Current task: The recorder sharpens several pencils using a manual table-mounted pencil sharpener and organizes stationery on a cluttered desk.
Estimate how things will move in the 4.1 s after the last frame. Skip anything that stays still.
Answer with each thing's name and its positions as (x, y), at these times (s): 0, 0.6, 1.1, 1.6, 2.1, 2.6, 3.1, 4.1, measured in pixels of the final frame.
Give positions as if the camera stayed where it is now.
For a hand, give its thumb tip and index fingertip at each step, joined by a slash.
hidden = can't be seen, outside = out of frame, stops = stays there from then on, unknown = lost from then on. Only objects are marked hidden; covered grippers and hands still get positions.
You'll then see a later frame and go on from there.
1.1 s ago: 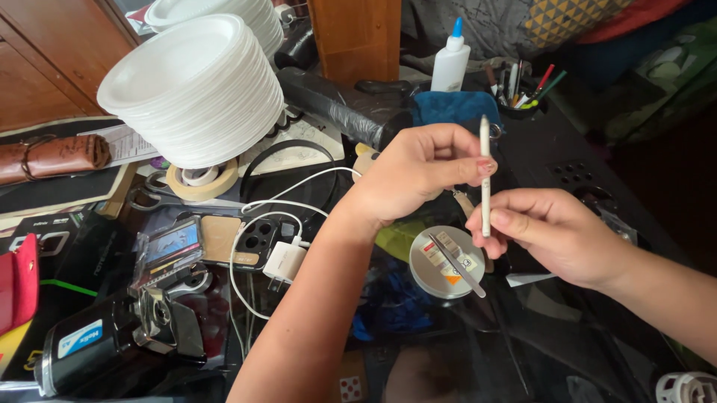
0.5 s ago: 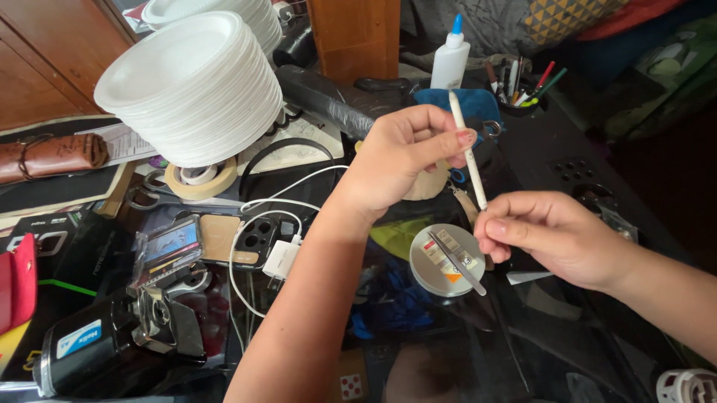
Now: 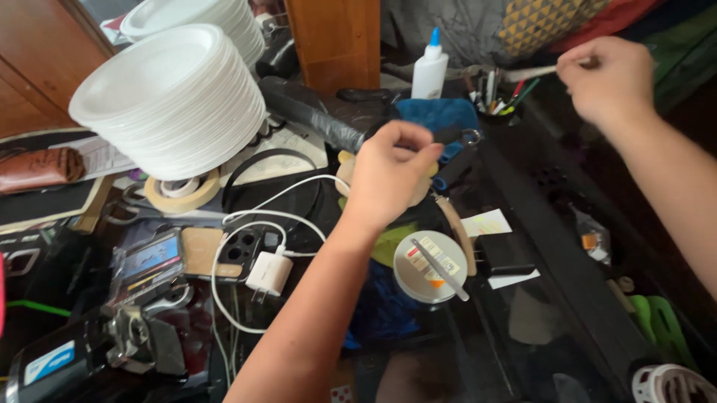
black power adapter: (506, 255) (506, 255) (506, 255) (506, 255) (506, 255) (506, 255) (504, 243) (523, 177)
small white paper with colored marks: (491, 229) (491, 229) (491, 229) (491, 229) (491, 229) (491, 229) (491, 229) (519, 244)
left hand: (438, 150)/(424, 136) (424, 143)/(421, 130) (421, 139)/(418, 127) (428, 146)/(426, 136) (420, 136)/(417, 126) (424, 142)/(422, 132) (456, 169)/(446, 168) (524, 277)/(506, 234)
right hand: (565, 66)/(565, 63) (495, 101)/(500, 96) (463, 158)/(473, 140) (504, 180)/(511, 182) (504, 94)/(506, 87) (526, 69)/(526, 64) (517, 278)/(489, 229) (510, 203)/(531, 165)

